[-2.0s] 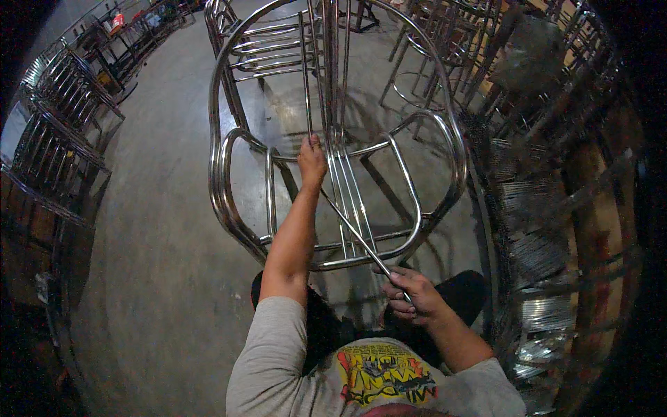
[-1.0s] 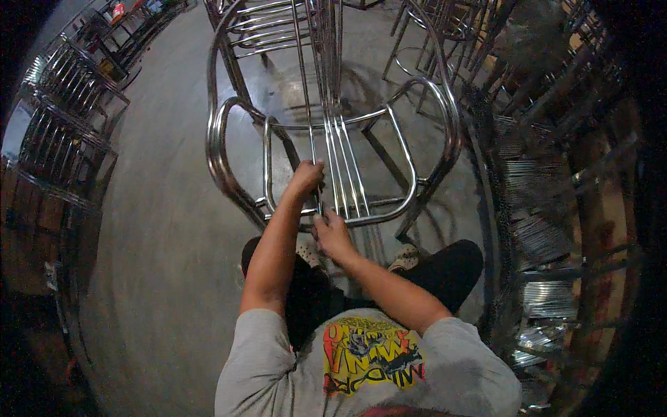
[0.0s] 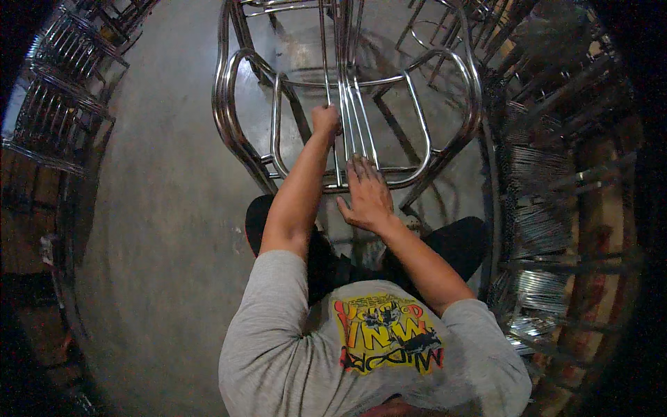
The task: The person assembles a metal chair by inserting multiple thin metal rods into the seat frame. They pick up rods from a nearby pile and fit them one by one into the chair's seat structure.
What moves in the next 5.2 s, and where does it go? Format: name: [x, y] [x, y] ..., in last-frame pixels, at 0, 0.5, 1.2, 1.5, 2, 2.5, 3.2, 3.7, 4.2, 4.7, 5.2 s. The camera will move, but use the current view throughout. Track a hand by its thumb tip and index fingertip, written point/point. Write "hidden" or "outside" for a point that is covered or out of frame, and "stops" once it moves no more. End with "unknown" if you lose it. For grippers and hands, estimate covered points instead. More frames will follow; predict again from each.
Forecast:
thin bent chrome rod: hidden hidden hidden hidden hidden hidden [608, 212] [587, 216] [479, 105] [361, 84] [387, 84]
left hand: [333, 104]/[336, 110] [334, 115]/[332, 125] [333, 120]/[335, 128] [333, 118]/[335, 129] [331, 135]/[329, 134] [327, 129]/[320, 135] [342, 121]/[322, 109] [471, 113]/[458, 101] [385, 7]/[439, 17] [360, 87]/[370, 102] [377, 130]/[365, 105]
right hand: [343, 193]/[352, 160] [338, 190]/[337, 164] [347, 204]/[352, 176] [349, 202]/[353, 175] [376, 203]/[386, 174] [503, 231]/[513, 230] [581, 325]/[576, 320] outside [539, 370]/[553, 356] [423, 232]/[416, 224] [427, 174]/[424, 171]

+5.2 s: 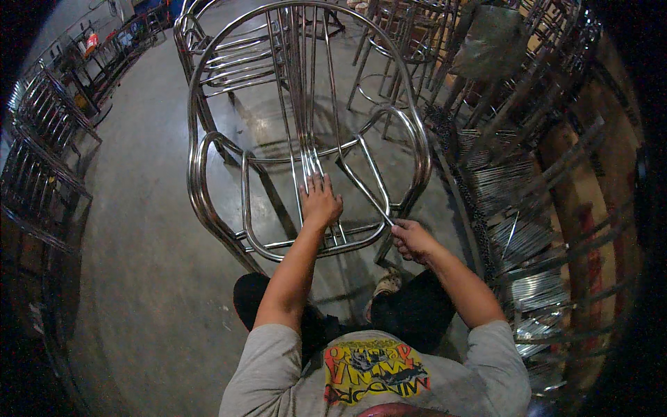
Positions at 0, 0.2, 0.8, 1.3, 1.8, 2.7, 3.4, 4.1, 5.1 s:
thin bent chrome rod: [340, 151] [341, 147] [337, 148] [317, 153] [306, 152] [319, 153] [325, 153] stops
left hand: [338, 196]/[323, 174] [339, 197]/[324, 175] [337, 193]/[323, 174] [334, 194]/[321, 173] [333, 194]/[321, 174] [335, 193]/[319, 175] [334, 191]/[323, 174] [320, 191]/[317, 175] [327, 186]/[319, 173]
right hand: [391, 227]/[388, 225] [388, 218]/[387, 219] [368, 211]/[367, 216] [363, 212]/[367, 221] [347, 206]/[350, 215] [338, 190]/[343, 196] [337, 199]/[342, 202] [484, 250]/[496, 245] [517, 271]/[515, 269]

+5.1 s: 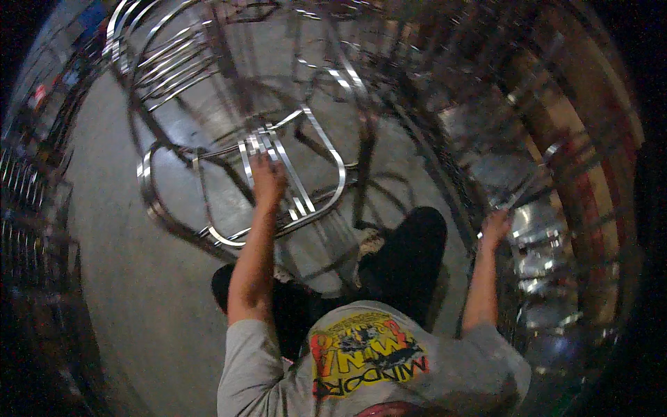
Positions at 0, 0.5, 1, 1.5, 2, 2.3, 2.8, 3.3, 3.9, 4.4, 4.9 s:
thin bent chrome rod: [537, 170] [235, 142] [227, 150] [232, 147] [228, 151] [231, 148] [247, 142] [245, 138] [245, 137] [235, 138] [237, 139]
left hand: [278, 163]/[268, 153] [251, 136]/[241, 133] [258, 156]/[244, 151] [255, 155]/[238, 153] [256, 186]/[252, 193] [250, 178]/[255, 184] [252, 177]/[254, 183] [248, 174]/[251, 179] [247, 167]/[249, 171] [244, 174]/[244, 184] [245, 180]/[252, 186]
right hand: [502, 207]/[500, 206] [288, 230]/[286, 219] [274, 218]/[273, 218] [265, 211]/[268, 203] [255, 210]/[256, 206] [273, 191]/[279, 160] [273, 198]/[286, 168] [273, 200]/[286, 172] [274, 198]/[285, 171] [263, 210]/[270, 182] [266, 217]/[266, 194]

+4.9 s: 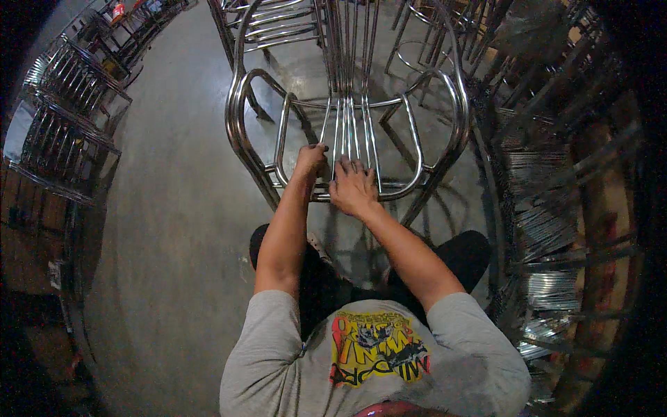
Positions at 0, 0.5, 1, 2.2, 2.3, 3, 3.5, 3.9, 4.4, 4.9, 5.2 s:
thin bent chrome rod: [329, 101] [328, 105] [326, 102] [313, 111] [313, 110] [317, 120] [316, 120] [329, 115] [324, 109] stops
left hand: [323, 142]/[328, 150] [326, 140]/[330, 146] [327, 136]/[327, 144] [330, 173]/[327, 182] [329, 177]/[327, 186] [322, 172]/[322, 185] [321, 178]/[320, 190] [310, 184]/[307, 193] [303, 155]/[298, 159] [303, 154]/[299, 151] [319, 140]/[315, 128]
right hand: [335, 182]/[342, 161] [336, 185]/[341, 163] [337, 187]/[341, 163] [346, 199]/[341, 172] [345, 202]/[341, 173] [346, 209]/[339, 185] [342, 216]/[336, 185] [328, 203]/[332, 176] [515, 288]/[520, 293] [519, 311]/[522, 315] [571, 296]/[578, 305]

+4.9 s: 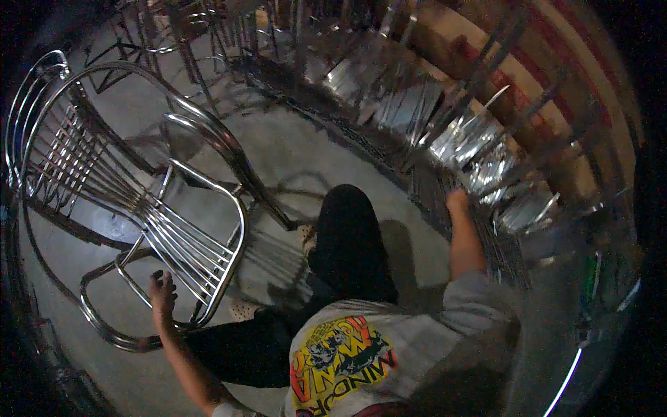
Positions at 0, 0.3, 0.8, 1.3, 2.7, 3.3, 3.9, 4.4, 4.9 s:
thin bent chrome rod: [488, 104] [519, 59] [159, 51] [155, 173] [164, 191] [163, 199] stops
left hand: [166, 273]/[163, 271] [158, 262]/[148, 254] [154, 288]/[98, 317] [194, 207]/[213, 215] [205, 232]/[188, 220] [200, 230]/[183, 219] [199, 231]/[182, 218] [195, 235]/[180, 223] [191, 234]/[177, 223]
right hand: [449, 191]/[455, 191] [482, 150]/[498, 147] [435, 117]/[438, 92] [266, 233]/[265, 216] [220, 222]/[233, 222] [204, 223]/[211, 224] [207, 226]/[217, 220] [436, 169]/[443, 174] [438, 198]/[442, 199]

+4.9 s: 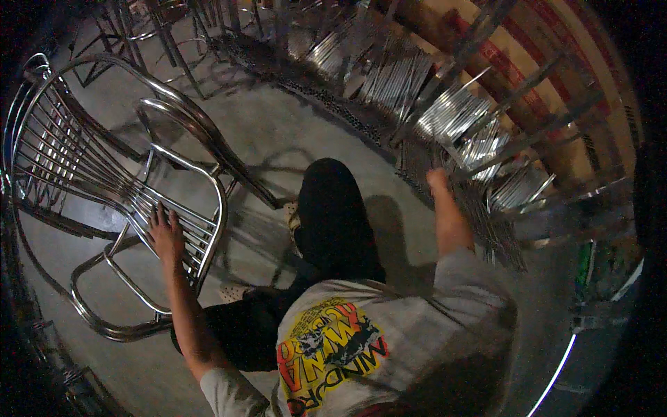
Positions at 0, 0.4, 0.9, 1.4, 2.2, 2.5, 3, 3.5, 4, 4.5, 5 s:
thin bent chrome rod: [467, 85] [498, 0] [85, 162] [127, 229] [127, 237] [126, 238] [124, 236] [123, 229] stops
left hand: [172, 213]/[158, 203] [170, 204]/[132, 183] [109, 244]/[109, 239] [138, 237]/[150, 230] [163, 231]/[150, 230] [158, 231]/[147, 231] [165, 255]/[166, 256] [151, 249]/[158, 248] [150, 245]/[156, 246] [148, 252]/[154, 252] [155, 253]/[165, 252]
right hand: [427, 170]/[432, 171] [476, 113]/[490, 106] [397, 44]/[403, 14] [214, 260]/[213, 249] [199, 255]/[201, 251] [194, 253]/[196, 251] [182, 287]/[182, 277] [188, 272]/[173, 251] [187, 274]/[172, 250] unknown

